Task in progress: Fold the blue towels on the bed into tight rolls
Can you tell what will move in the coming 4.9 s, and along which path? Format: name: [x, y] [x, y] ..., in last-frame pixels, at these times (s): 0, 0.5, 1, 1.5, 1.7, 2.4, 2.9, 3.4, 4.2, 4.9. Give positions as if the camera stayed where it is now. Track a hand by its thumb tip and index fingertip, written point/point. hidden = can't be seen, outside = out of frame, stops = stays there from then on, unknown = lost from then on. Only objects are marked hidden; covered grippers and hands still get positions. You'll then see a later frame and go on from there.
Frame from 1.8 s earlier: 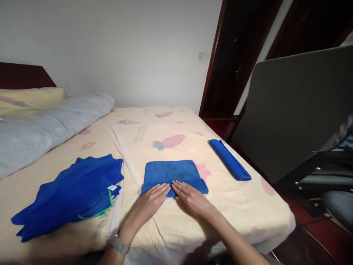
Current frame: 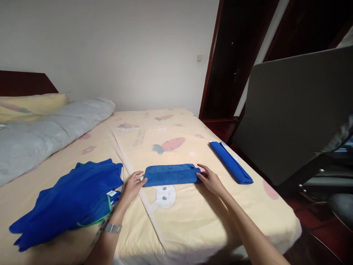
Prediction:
light blue towel: [171, 175] [172, 181] [171, 171] [171, 169] [170, 171] [182, 198] [208, 143] [227, 158] [225, 157] [231, 162]
left hand: [147, 178]/[143, 173] [150, 195]/[154, 186] [149, 168]/[149, 167] [151, 177]/[157, 170] [150, 173]/[153, 168] [151, 203]/[154, 195] [155, 180]/[155, 180] [152, 182]/[154, 185] [138, 184]/[142, 184] [100, 192]/[103, 192]
right hand: [197, 174]/[196, 166] [199, 192]/[191, 180] [198, 165]/[195, 163] [193, 174]/[187, 164] [195, 169]/[190, 163] [212, 197]/[212, 196] [223, 135]/[224, 134] [243, 173]/[233, 167] [233, 177]/[232, 164] [177, 186]/[173, 184]

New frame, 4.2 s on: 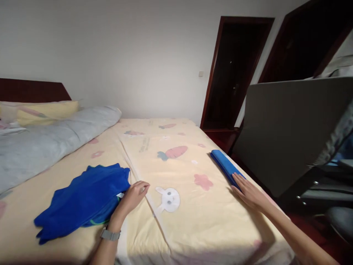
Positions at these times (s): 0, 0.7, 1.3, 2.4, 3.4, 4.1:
long dark blue towel: [83, 198] [81, 198] [124, 205] hidden hidden [183, 90]
left hand: [147, 187]/[149, 187] [112, 192]/[114, 193] [174, 205]/[174, 211] outside unknown
right hand: [234, 185]/[233, 173] [183, 190]/[179, 188] [173, 192]/[167, 202] unknown

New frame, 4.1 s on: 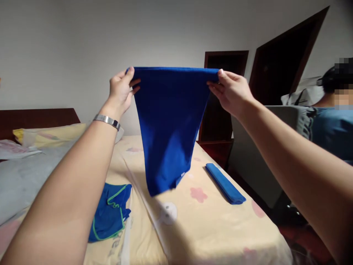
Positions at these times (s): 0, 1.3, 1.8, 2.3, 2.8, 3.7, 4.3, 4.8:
long dark blue towel: [171, 125] [175, 195] [175, 197] [175, 196] [175, 198] [175, 197] [175, 198] [175, 191]
left hand: [133, 68]/[136, 72] [152, 222]/[153, 226] [154, 224]/[153, 230] [155, 222]/[153, 227] [155, 227]/[154, 228] [169, 245]/[176, 228] [150, 240]/[160, 232] [154, 213]/[155, 210]
right hand: [217, 70]/[213, 73] [206, 214]/[209, 224] [205, 218]/[210, 228] [207, 221]/[210, 227] [210, 224]/[213, 227] [188, 246]/[181, 228] [211, 233]/[200, 226] [205, 208]/[202, 209]

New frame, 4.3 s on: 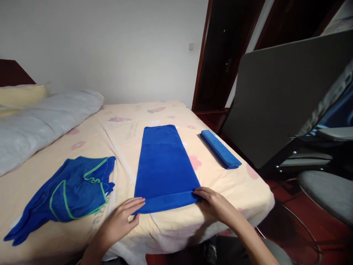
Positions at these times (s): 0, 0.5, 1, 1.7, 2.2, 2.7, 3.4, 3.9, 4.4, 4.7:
long dark blue towel: [164, 169] [164, 162] [164, 162] [165, 168] [165, 167] [165, 168] [165, 167] [165, 166] [164, 164] [163, 160]
left hand: [137, 212]/[147, 203] [139, 187]/[141, 183] [138, 188]/[138, 186] [139, 196]/[138, 198] unknown
right hand: [203, 199]/[192, 193] [198, 176]/[194, 177] [199, 180]/[196, 174] [201, 185]/[199, 179] [203, 187]/[200, 182] [203, 189]/[200, 183] [181, 203]/[173, 193] [192, 196]/[181, 189] [201, 190]/[190, 184] [197, 174]/[194, 170]

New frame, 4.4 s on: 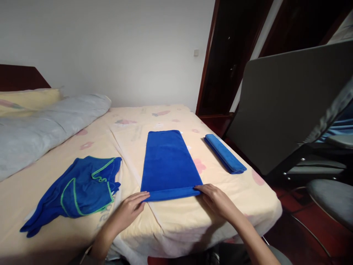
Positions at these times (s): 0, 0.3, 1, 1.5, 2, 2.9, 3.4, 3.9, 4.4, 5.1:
left hand: [143, 202]/[151, 196] [144, 185]/[143, 179] [144, 184]/[141, 187] [146, 181]/[141, 185] [142, 190]/[137, 193] [153, 208]/[159, 193] [142, 210]/[150, 193] [138, 198]/[141, 196] [143, 185]/[141, 188] [145, 181]/[140, 185]
right hand: [205, 194]/[194, 187] [201, 177]/[199, 173] [200, 178]/[199, 181] [200, 175]/[201, 179] [205, 182]/[205, 179] [194, 197]/[190, 183] [208, 201]/[193, 184] [205, 186]/[199, 181] [201, 177]/[198, 174] [198, 172]/[198, 172]

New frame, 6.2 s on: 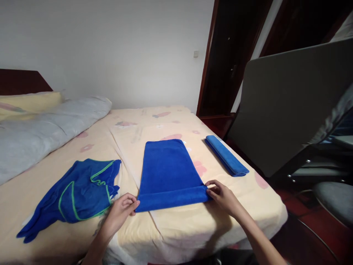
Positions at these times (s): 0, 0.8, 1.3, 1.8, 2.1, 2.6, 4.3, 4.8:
long dark blue towel: [168, 175] [168, 175] [169, 176] [168, 169] stops
left hand: [141, 201]/[137, 205] [142, 217]/[148, 198] [135, 214]/[148, 200] [141, 187]/[143, 182] [143, 186]/[141, 180] [141, 189]/[139, 190] [140, 189]/[139, 193] [141, 189]/[139, 193]
right hand: [207, 190]/[205, 187] [206, 202]/[194, 188] [209, 201]/[196, 188] [202, 177]/[197, 172] [200, 177]/[198, 170] [203, 178]/[202, 176] unknown

